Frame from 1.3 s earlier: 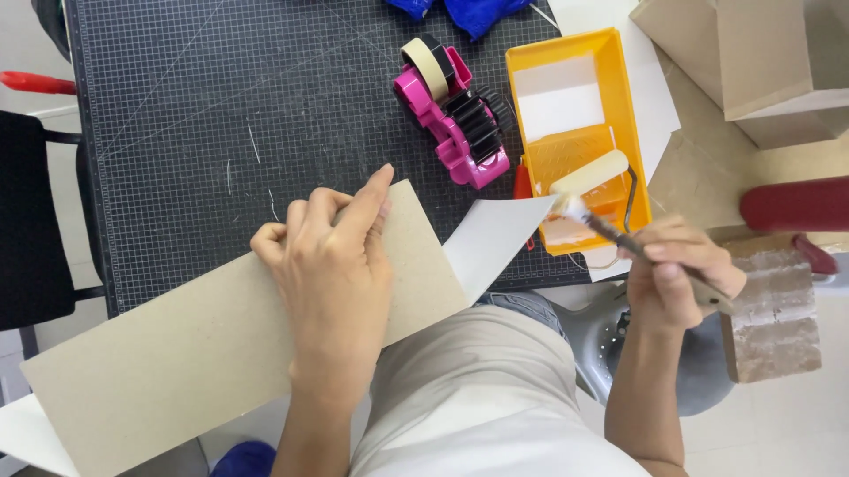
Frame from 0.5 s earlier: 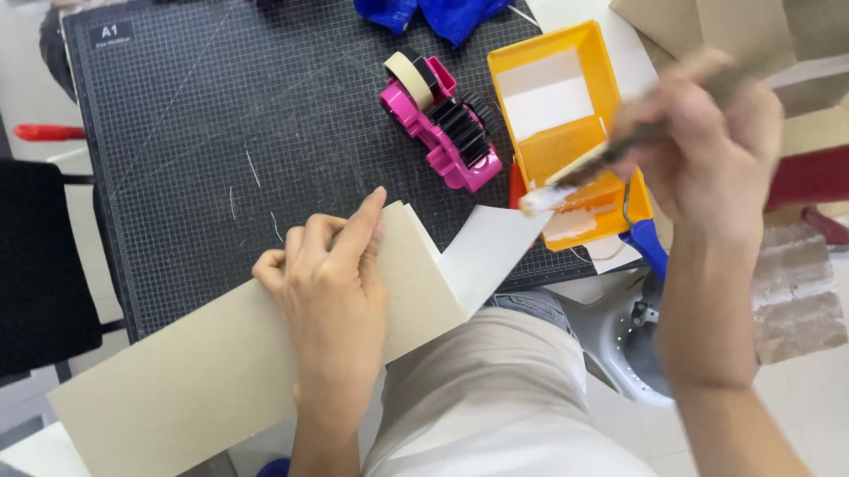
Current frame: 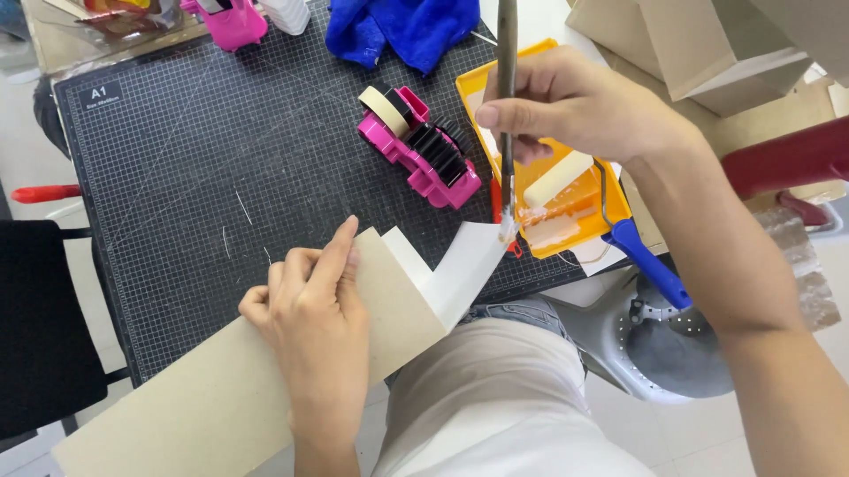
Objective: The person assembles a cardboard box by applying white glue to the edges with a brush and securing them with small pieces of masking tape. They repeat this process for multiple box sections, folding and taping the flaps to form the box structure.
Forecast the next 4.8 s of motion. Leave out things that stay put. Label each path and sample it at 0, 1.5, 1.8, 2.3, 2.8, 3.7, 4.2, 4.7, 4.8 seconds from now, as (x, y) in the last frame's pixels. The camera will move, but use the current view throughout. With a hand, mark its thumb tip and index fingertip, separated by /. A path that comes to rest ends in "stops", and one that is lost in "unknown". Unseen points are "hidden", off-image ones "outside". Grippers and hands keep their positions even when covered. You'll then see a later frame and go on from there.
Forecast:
folded grey-and-white cardboard box section: (259, 375) (257, 363) (263, 364) (288, 347) (327, 309) (344, 284) stops
wooden-handled glue brush: (507, 113) (580, 291) (622, 225) (489, 202) (426, 219) (424, 220) (424, 222) (419, 218) (423, 202)
left hand: (345, 255)/(358, 225) (341, 244)/(351, 211) (342, 247)/(355, 216) (356, 250)/(372, 218) (402, 247)/(406, 220) (404, 231)/(414, 224) (402, 229)/(410, 222) (404, 233)/(408, 211) (406, 238)/(421, 217)
right hand: (479, 120)/(510, 138) (579, 295)/(572, 288) (643, 218)/(637, 220) (497, 249)/(472, 216) (444, 249)/(407, 247) (436, 245)/(407, 250) (434, 246)/(405, 250) (429, 245)/(395, 240) (429, 246)/(405, 223)

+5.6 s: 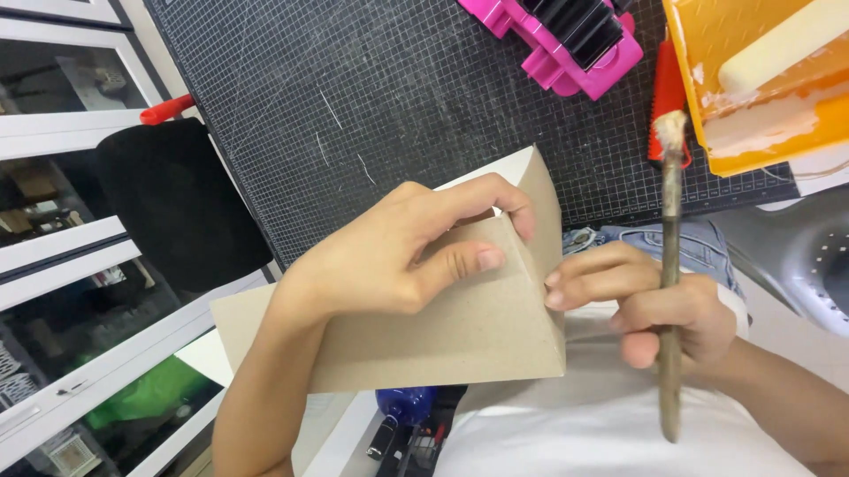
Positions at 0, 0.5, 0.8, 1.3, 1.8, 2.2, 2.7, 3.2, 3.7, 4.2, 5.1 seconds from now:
wooden-handled glue brush: (670, 272) (659, 262) (660, 251) (681, 246) (696, 277) (691, 290) (715, 314) (712, 315) (683, 242) (659, 176) (619, 232)
left hand: (498, 252)/(518, 237) (489, 253)/(510, 239) (499, 269)/(513, 245) (483, 320)/(509, 272) (486, 322)/(512, 272) (486, 319)/(512, 270) (486, 319)/(515, 269) (487, 318)/(514, 267) (482, 318)/(516, 258) (480, 322)/(514, 247) (483, 321)/(513, 244)
right hand: (643, 356)/(623, 334) (558, 361)/(606, 327) (522, 334)/(599, 334) (580, 330)/(608, 323) (828, 262)/(679, 283) (794, 275)/(676, 299) (780, 282)/(688, 323) (757, 277)/(681, 322) (727, 213)/(644, 252) (708, 149)/(619, 179) (652, 238)/(605, 223)

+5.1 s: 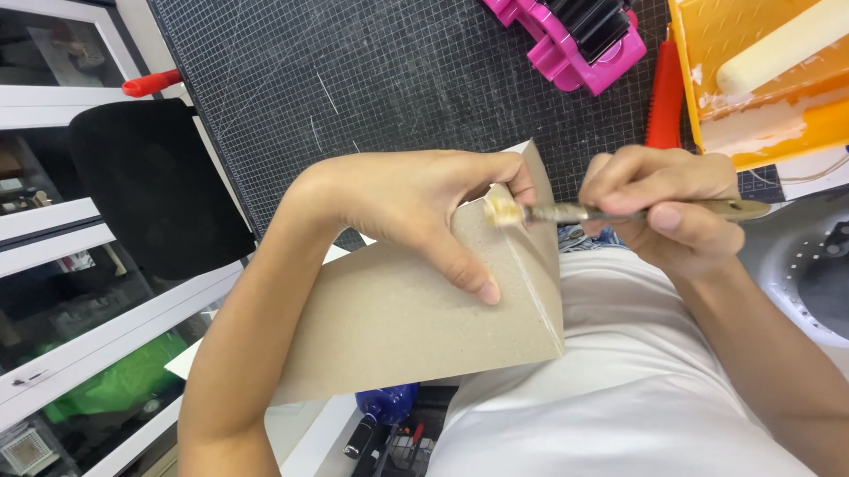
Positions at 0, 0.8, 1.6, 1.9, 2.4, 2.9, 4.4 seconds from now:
wooden-handled glue brush: (626, 212) (676, 236) (717, 318) (722, 319) (730, 276) (685, 151) (733, 414)
right hand: (658, 219)/(613, 203) (697, 237)/(643, 235) (727, 312)/(676, 326) (735, 321)/(679, 335) (813, 265)/(703, 298) (660, 201)/(625, 176) (772, 452)/(725, 412)

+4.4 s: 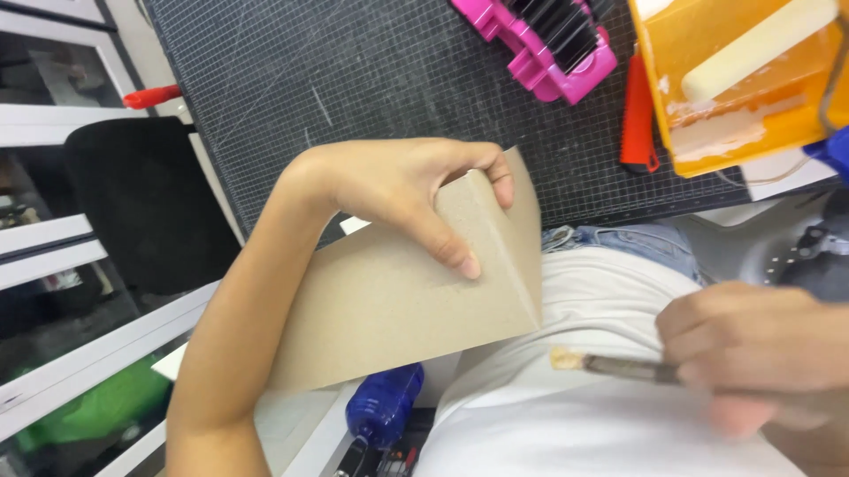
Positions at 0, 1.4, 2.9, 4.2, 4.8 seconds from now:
folded grey-and-white cardboard box section: (378, 282) (313, 326) (293, 299) (307, 298) (309, 296)
wooden-handled glue brush: (703, 378) (679, 137) stops
small piece of masking tape: hidden (572, 57) (532, 222) (529, 215) (532, 214)
left hand: (465, 273)/(496, 211) (437, 288)/(490, 219) (403, 263)/(438, 223) (408, 252)/(464, 211) (414, 249)/(466, 210)
right hand: (734, 400)/(696, 377) outside (490, 197)/(511, 213) (478, 196)/(503, 201) (479, 232)/(501, 192)

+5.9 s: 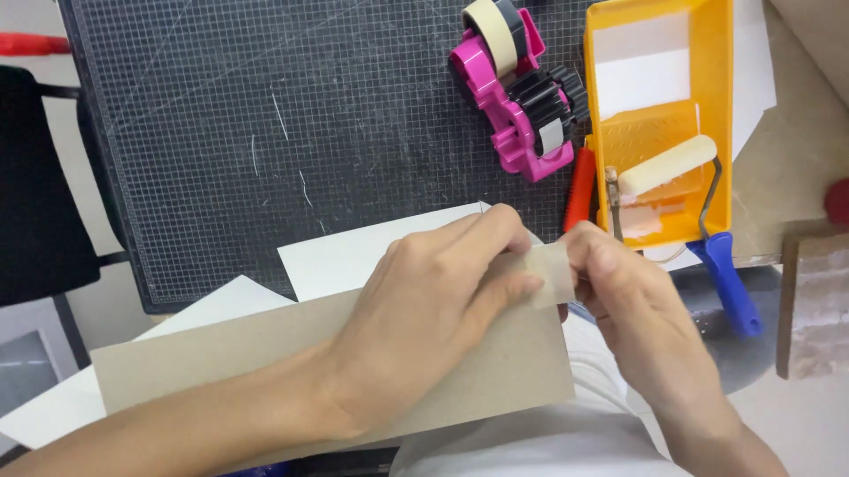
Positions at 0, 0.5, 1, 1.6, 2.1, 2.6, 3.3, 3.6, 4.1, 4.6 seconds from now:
folded grey-and-white cardboard box section: (338, 364) (353, 378) (383, 373) (401, 373) (429, 374) (432, 381) (356, 394) (331, 374) stops
small piece of masking tape: (549, 274) (548, 286) (540, 293) (539, 300) (556, 305) (559, 299) (553, 311) (545, 299) stops
small piece of masking tape: (550, 135) (550, 135) (550, 135) (550, 135) (550, 135) (550, 135) (545, 147) (544, 159) (572, 414) (565, 404)
left hand: (534, 276)/(510, 270) (544, 270)/(533, 294) (543, 274)/(541, 294) (536, 286)/(534, 283) (561, 282)/(518, 247) (579, 300)/(539, 258) (559, 445)/(539, 412) (544, 433)/(542, 449) (539, 436)/(543, 447) (556, 420)/(535, 460)
right hand: (598, 244)/(569, 300) (548, 271)/(554, 307) (546, 271)/(536, 279) (549, 269)/(512, 270) (557, 254)/(528, 286) (572, 271)/(531, 276) (551, 143)/(554, 141) (548, 155)/(553, 158) (580, 418)/(582, 404) (571, 405)/(579, 397)

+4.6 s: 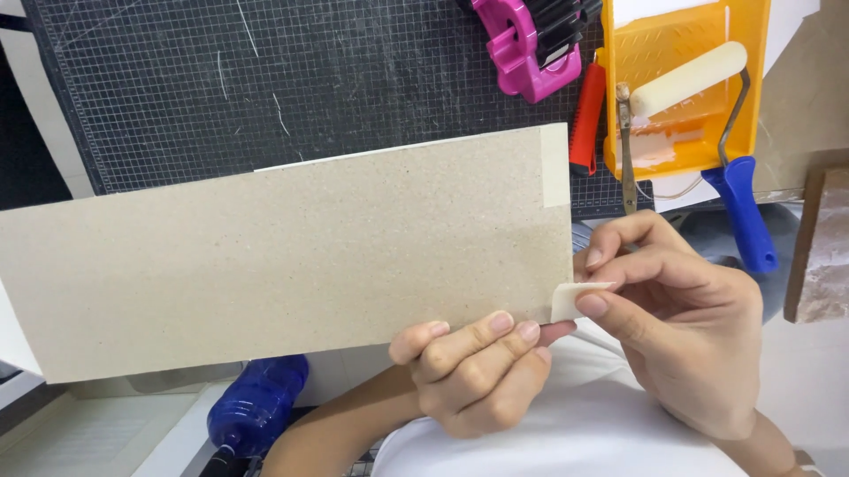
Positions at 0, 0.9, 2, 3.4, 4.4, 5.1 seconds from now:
folded grey-and-white cardboard box section: (292, 260) (293, 261) (293, 258) (333, 250) (355, 241) (354, 236)
left hand: (564, 313)/(538, 359) (553, 321)/(562, 333) (553, 316)/(563, 330) (572, 327)/(568, 323) stops
right hand: (581, 302)/(591, 292) (603, 286)/(598, 271) (564, 255)/(590, 270) (631, 261)/(586, 292) (594, 266)/(581, 280) (606, 262)/(576, 229)

